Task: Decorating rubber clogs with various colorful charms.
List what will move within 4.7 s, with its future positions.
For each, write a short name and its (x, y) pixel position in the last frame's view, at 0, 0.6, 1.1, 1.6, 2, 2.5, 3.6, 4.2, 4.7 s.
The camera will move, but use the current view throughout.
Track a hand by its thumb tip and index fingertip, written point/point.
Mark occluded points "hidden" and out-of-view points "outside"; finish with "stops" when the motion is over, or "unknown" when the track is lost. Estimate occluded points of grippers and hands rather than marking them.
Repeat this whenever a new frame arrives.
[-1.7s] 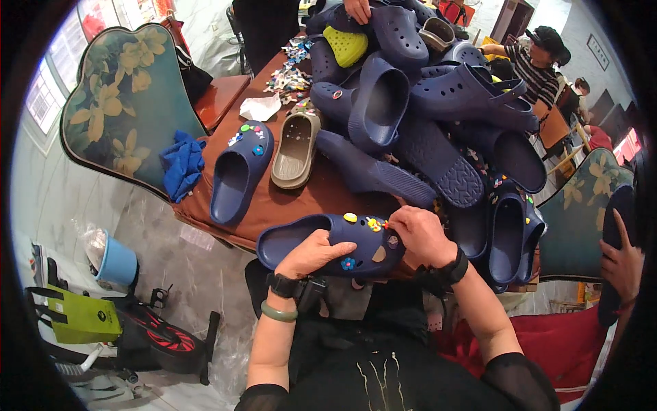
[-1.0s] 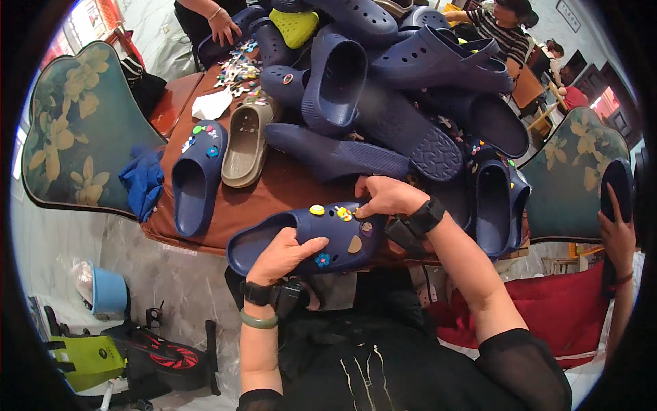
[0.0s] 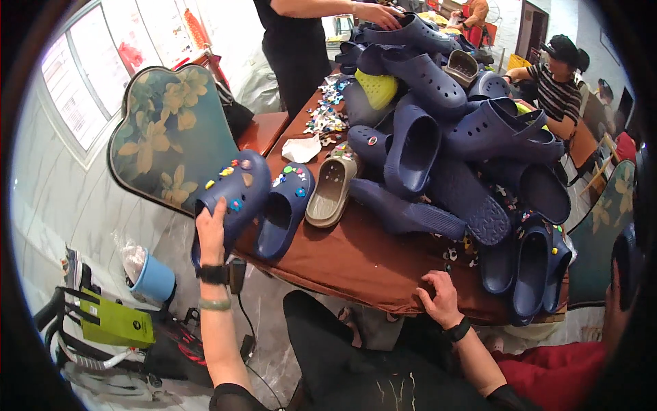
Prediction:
navy clog with blue flower charm: (232, 203) (254, 187) (248, 196) stops
navy rubber clog: (413, 145) (413, 145) (413, 149) (341, 173) (369, 284) (380, 268) (383, 276) stops
left hand: (224, 199)/(226, 201) (252, 187)/(246, 182) (394, 162)/(377, 144) (290, 229)/(294, 202) (318, 290)/(324, 275) (360, 277)/(359, 273) (379, 283)/(375, 279) (382, 282)/(375, 279) (386, 286)/(384, 282)
right hand: (420, 289)/(427, 279) (410, 291)/(418, 282) (411, 291)/(417, 284) (413, 289)/(417, 283) (424, 282)/(425, 275) (414, 267)/(419, 239) (451, 261)/(451, 253) (455, 266)/(454, 254) (436, 264)/(439, 253)

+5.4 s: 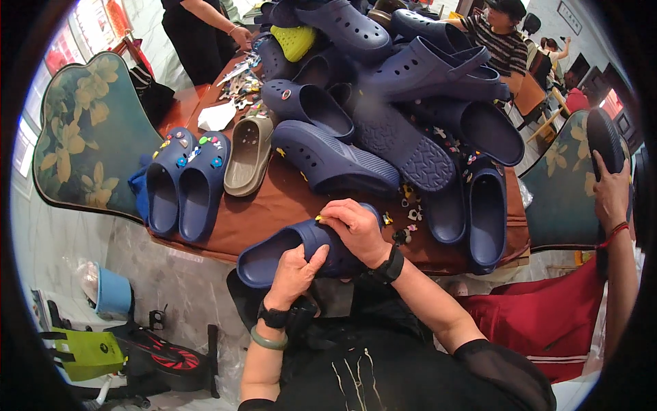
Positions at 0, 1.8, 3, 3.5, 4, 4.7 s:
navy rubber clog: (306, 247) (313, 242) (308, 244) (310, 245) (312, 231) (307, 234)
yellow bear charm: (320, 219) (315, 219) (318, 218) (317, 218) (306, 204) (305, 206)
blue and yellow charm: hidden hidden (344, 216) (338, 207) (331, 198) (330, 197)
left hand: (325, 248)/(318, 254) (322, 245)/(324, 243) (327, 243)/(322, 241) (326, 244)/(324, 243) (318, 226)/(319, 226) (309, 224)/(308, 240)
right hand: (324, 221)/(326, 213) (394, 219)/(391, 211) (349, 221)/(347, 213) (341, 236)/(345, 223) (400, 218)/(400, 210) (342, 247)/(341, 238)

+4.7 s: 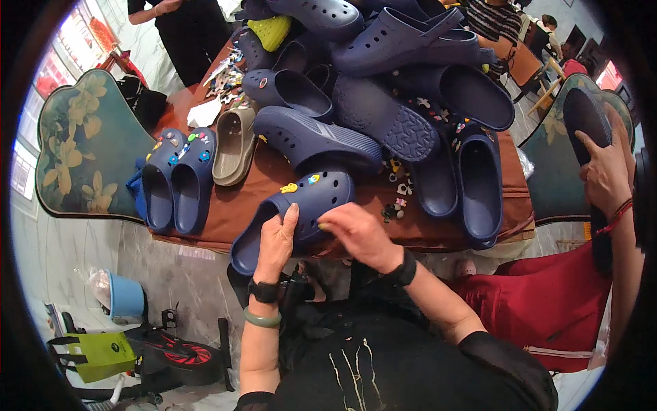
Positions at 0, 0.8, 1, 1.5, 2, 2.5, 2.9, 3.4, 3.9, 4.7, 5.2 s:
yellow bear charm: (289, 188) (288, 191) (289, 190) (291, 187) (293, 188) (294, 185) (296, 186) (294, 182) (290, 188) (288, 200) (287, 201)
blue and yellow charm: (314, 178) (314, 180) (315, 180) (317, 177) (318, 178) (318, 176) (320, 178) (319, 174) (316, 180) (312, 189) (313, 195)
small white charm: (323, 225) (305, 231) (303, 229) (304, 225) (306, 227) (307, 224) (310, 227) (308, 221) (301, 227) (305, 240) (294, 243)
teal charm: hidden hidden hidden (391, 211) (328, 218) (327, 219) (325, 217) (328, 213) (320, 221) (323, 229) (316, 238)
left hand: (293, 205)/(297, 222) (307, 234)/(303, 226) (307, 229)/(299, 220) (308, 225)/(301, 213) (313, 228)/(309, 214) (315, 226)/(311, 219) (323, 228)/(307, 230) (321, 229)/(307, 222) (314, 230)/(303, 220) (320, 238)/(308, 236) (309, 244)/(298, 236)
right hand: (329, 227)/(327, 218) (324, 227)/(322, 222) (378, 213)/(377, 205) (390, 213)/(392, 202) (333, 217)/(329, 210) (329, 219)/(332, 213) (329, 218)/(335, 212) (328, 257)/(322, 249) (347, 225)/(350, 214) (343, 229)/(335, 212) (366, 217)/(362, 205)

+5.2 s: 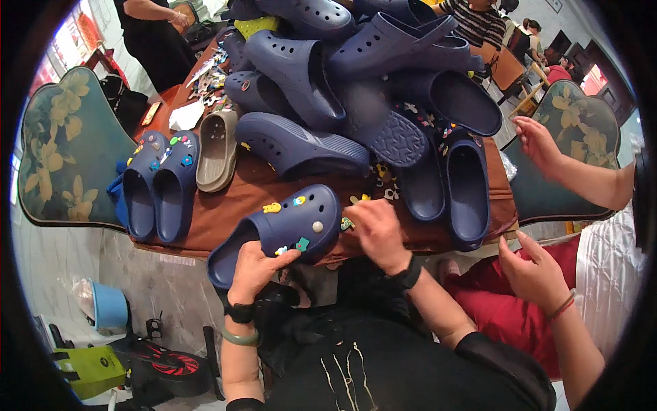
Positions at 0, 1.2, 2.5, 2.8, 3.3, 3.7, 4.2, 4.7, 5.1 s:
navy rubber clog: (276, 231) (264, 232) (111, 160) (113, 177) (118, 163) (115, 179) stops
navy clog with yellow charms: (301, 147) (301, 147) (301, 147) (301, 147) (301, 147) (301, 147) (293, 140) (278, 214) (283, 220)
teal charm: (303, 245) (308, 245) (108, 171) hidden hidden hidden hidden hidden hidden
round gray charm: (317, 226) (321, 228) (108, 153) hidden hidden hidden hidden hidden hidden
bright green charm: hidden (325, 209) (107, 139) (112, 147) (115, 140) hidden hidden hidden hidden
left hand: (296, 251)/(285, 243) (296, 232)/(294, 229) (109, 180)/(104, 177) (111, 187)/(91, 186) (139, 158)/(123, 156) (251, 156)/(278, 167) (263, 163)/(272, 160) (279, 215)/(284, 210) (291, 222)/(293, 214)
right hand: (353, 222)/(349, 211) (340, 231)/(331, 214) (355, 237)/(352, 226) (362, 242)/(355, 235) (366, 237)/(358, 230) (345, 240)/(339, 232) (350, 242)/(345, 233) (357, 216)/(354, 203) (357, 199)/(357, 188)

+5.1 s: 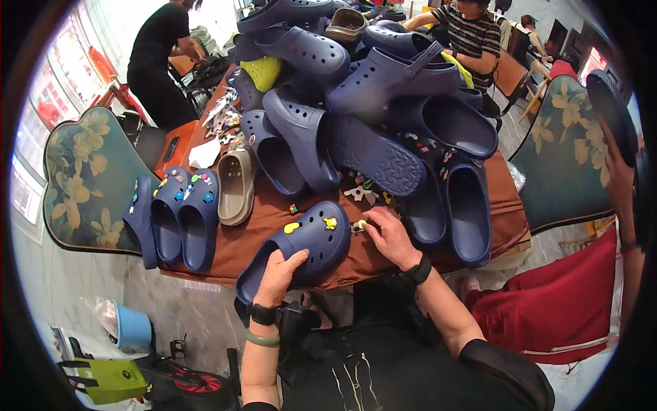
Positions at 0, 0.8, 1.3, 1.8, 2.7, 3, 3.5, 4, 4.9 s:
navy clog with yellow charms: (296, 250) (302, 257) (308, 261) (310, 258) (301, 258) (298, 259) (295, 265) stops
yellow oblong charm: (292, 227) (291, 244) hidden hidden hidden hidden hidden hidden hidden
round yellow smiley charm: hidden hidden hidden (359, 218) (359, 218) (361, 206) (300, 247) (293, 235) (296, 233)
left hand: (304, 251)/(306, 244) (308, 274)/(310, 267) (306, 274)/(309, 265) (308, 272)/(308, 260) (304, 253)/(310, 249) (307, 256)/(312, 247) (310, 257)/(312, 247) stops
right hand: (365, 226)/(363, 216) (293, 252)/(290, 239) (286, 236)/(293, 236) (373, 221)/(373, 217) (366, 221)/(370, 214) (366, 210)/(370, 207) (306, 239)/(309, 239) (313, 240)/(307, 233) (317, 238)/(310, 234)

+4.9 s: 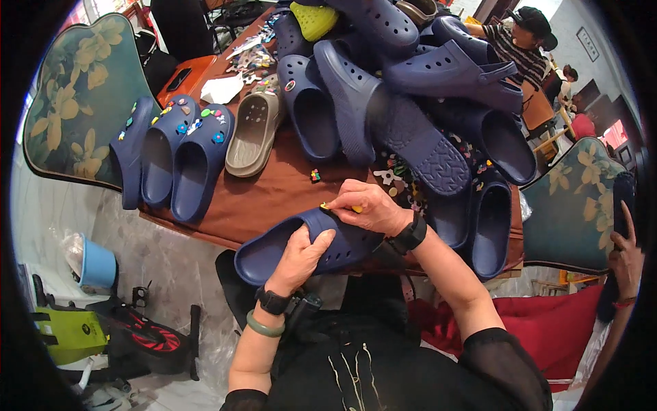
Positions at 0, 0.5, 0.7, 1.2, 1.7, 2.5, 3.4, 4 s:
navy clog with yellow charms: (308, 244) (307, 243) (311, 237) (316, 224) stops
yellow oval charm: hidden hidden hidden (372, 227) (341, 235) (339, 231) (332, 231) (333, 236)
right hand: (338, 214)/(333, 208) (342, 223)/(326, 215) (348, 221)/(339, 209) (366, 235)/(361, 224) (346, 241)/(347, 235) (347, 244)/(349, 231) (337, 251)/(343, 232) (397, 215)/(397, 205)

